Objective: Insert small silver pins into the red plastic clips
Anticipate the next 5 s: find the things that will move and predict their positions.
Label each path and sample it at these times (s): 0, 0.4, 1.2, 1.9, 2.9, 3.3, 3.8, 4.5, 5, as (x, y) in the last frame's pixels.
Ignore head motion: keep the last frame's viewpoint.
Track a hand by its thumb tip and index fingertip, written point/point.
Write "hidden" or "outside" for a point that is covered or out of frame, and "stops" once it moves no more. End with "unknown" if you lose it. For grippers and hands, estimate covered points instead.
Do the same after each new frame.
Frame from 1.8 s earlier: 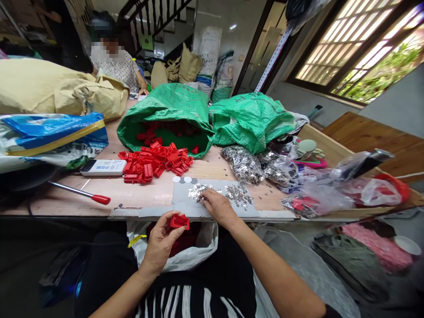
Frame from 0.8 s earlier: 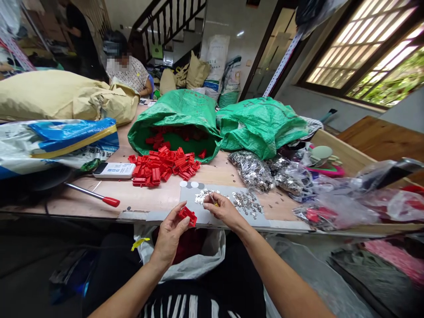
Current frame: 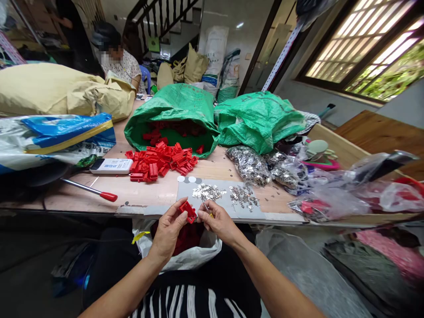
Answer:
red plastic clip: (188, 211) (185, 208) (186, 208) (183, 213) (188, 229) (174, 229) (172, 227) hidden hidden
small yellow-handled metal tool: (208, 209) (204, 212) (196, 212) (203, 212) (199, 225) (185, 221) (181, 215) (189, 169) (188, 180)
left hand: (187, 211)/(187, 198) (189, 214)/(190, 202) (189, 213)/(193, 202) (190, 217)/(188, 207) (184, 221)/(185, 223) (173, 223)/(172, 227) (170, 220)/(169, 227) (177, 228)/(175, 222) (181, 231)/(178, 226)
right hand: (198, 211)/(201, 213) (202, 215)/(197, 209) (199, 214)/(196, 214) (204, 215)/(198, 212) (200, 225)/(189, 224) (178, 228)/(179, 227) (177, 219)/(175, 221) (186, 171)/(187, 171) (184, 172)/(186, 168)

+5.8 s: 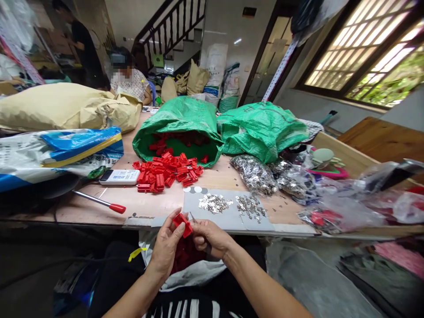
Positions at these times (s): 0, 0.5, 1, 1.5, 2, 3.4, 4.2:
red plastic clip: (184, 224) (190, 240) (192, 238) (194, 237) (190, 236) (192, 245) (187, 233)
small yellow-handled metal tool: (193, 219) (207, 220) (219, 221) (232, 222) (206, 235) (209, 238) (216, 206)
small silver pin: hidden hidden hidden (220, 223) (198, 234) hidden hidden
left hand: (184, 223)/(180, 210) (193, 235)/(189, 223) (188, 233)/(193, 224) (197, 240)/(192, 226) (195, 243)/(192, 225) (199, 251)/(197, 235) (191, 238)/(186, 225)
right hand: (189, 223)/(190, 229) (247, 215)/(244, 217) (241, 210)/(239, 209) (223, 221)/(222, 222) (201, 236)/(200, 238) (201, 244)/(204, 237) (209, 209)/(209, 208)

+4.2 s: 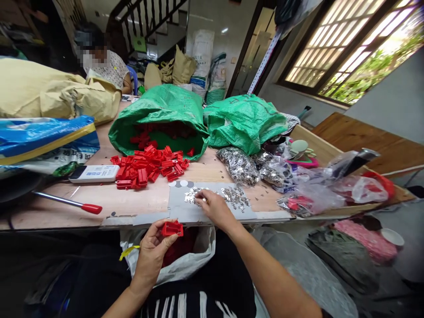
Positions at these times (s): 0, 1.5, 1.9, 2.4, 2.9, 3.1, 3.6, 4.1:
red plastic clip: (172, 229) (175, 219) (177, 220) (176, 218) (176, 217) (176, 217) (176, 219) (177, 227)
small yellow-handled metal tool: (202, 199) (194, 214) (194, 221) (193, 217) (187, 220) (186, 221) (187, 220) (188, 226)
left hand: (176, 233)/(171, 221) (175, 218)/(173, 203) (178, 221)/(177, 205) (183, 223)/(181, 209) (182, 224)/(183, 210) (182, 225)/(182, 210) (183, 225)/(183, 213) (172, 218)/(175, 220)
right hand: (195, 202)/(195, 202) (187, 217)/(186, 219) (187, 228)/(185, 223) (193, 221)/(187, 216) (191, 222)/(185, 221) (191, 221)/(185, 222) (189, 221)/(184, 220) (188, 232)/(179, 220)

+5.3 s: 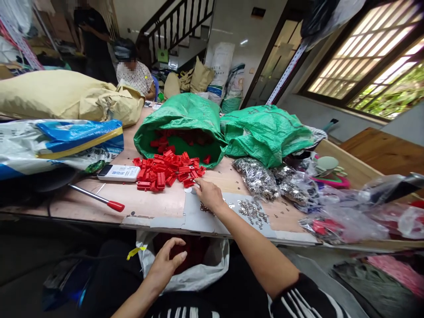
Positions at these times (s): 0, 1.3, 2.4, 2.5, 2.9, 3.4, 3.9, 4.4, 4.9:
red plastic clip: hidden (197, 253) (195, 237) (194, 237) (192, 238) (194, 241) (195, 246) (199, 251) (202, 257)
small yellow-handled metal tool: (197, 184) (211, 249) (233, 223) (223, 232) (208, 238) (213, 234) (212, 238) (217, 243) (220, 250)
small silver pin: hidden hidden (219, 221) (210, 232) (200, 237) hidden hidden hidden hidden
left hand: (186, 251)/(185, 245) (193, 248)/(196, 238) (201, 246)/(192, 231) (200, 246)/(192, 230) (197, 246)/(194, 230) (196, 248)/(194, 232) (200, 251)/(201, 237) (203, 257)/(205, 241) (205, 265)/(201, 249)
right hand: (195, 188)/(194, 181) (207, 255)/(198, 247) (222, 222)/(222, 222) (215, 232)/(214, 233) (205, 240)/(201, 240) (209, 236)/(206, 236) (202, 244)/(209, 242) (205, 252)/(210, 244) (212, 263)/(212, 250)

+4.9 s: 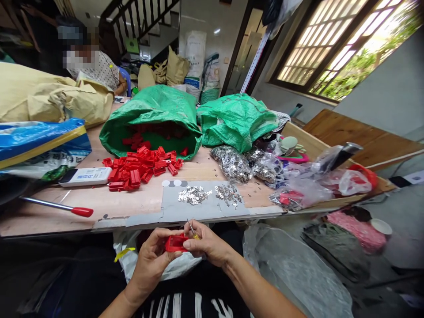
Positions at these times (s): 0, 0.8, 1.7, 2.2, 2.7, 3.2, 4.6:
red plastic clip: (177, 243) (167, 226) (169, 219) (171, 217) (171, 218) (170, 215) (170, 213)
small yellow-handled metal tool: (194, 233) (193, 198) (198, 199) (188, 215) (189, 219) (186, 212) (180, 216)
small silver pin: hidden hidden (191, 203) (180, 215) hidden hidden hidden
left hand: (180, 249)/(176, 236) (170, 229)/(165, 220) (170, 218)/(167, 205) (170, 218)/(169, 203) (173, 220)/(173, 203) (176, 221)/(173, 209) (177, 219)/(177, 207)
right hand: (185, 246)/(188, 234) (191, 201)/(190, 200) (194, 201)/(191, 202) (185, 217)/(180, 219) (180, 227)/(181, 223) (185, 215)/(180, 213) (183, 218)/(179, 218)

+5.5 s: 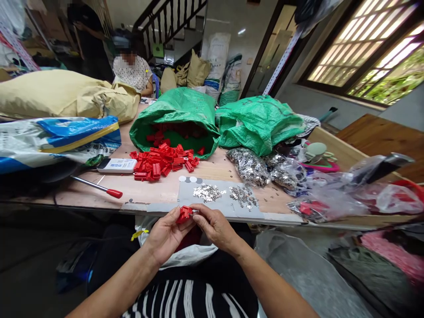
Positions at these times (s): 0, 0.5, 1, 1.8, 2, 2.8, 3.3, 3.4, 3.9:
red plastic clip: (185, 214) (176, 227) hidden hidden hidden hidden hidden hidden hidden
red plastic clip: hidden hidden hidden (171, 187) (165, 213) (183, 225) (184, 222) (184, 220) (184, 214)
small yellow-handled metal tool: (195, 212) (192, 206) (187, 196) (179, 182) (175, 207) (230, 192) (231, 193) (231, 194) (213, 206)
small silver pin: hidden hidden hidden hidden hidden hidden hidden (224, 195) (202, 205)
left hand: (181, 208)/(185, 207) (182, 223)/(181, 215) (178, 227)/(178, 216) (167, 212)/(166, 204) (168, 211)/(168, 203) (184, 223)/(182, 213) (187, 225)/(182, 215) (187, 224)/(181, 214) (188, 220)/(183, 208)
right hand: (194, 217)/(186, 209) (190, 201)/(186, 206) (156, 171)/(162, 166) (172, 191)/(171, 186) (175, 216)/(169, 209) (229, 193)/(227, 191) (229, 194)/(226, 192) (227, 195)/(225, 194) (207, 207)/(206, 207)

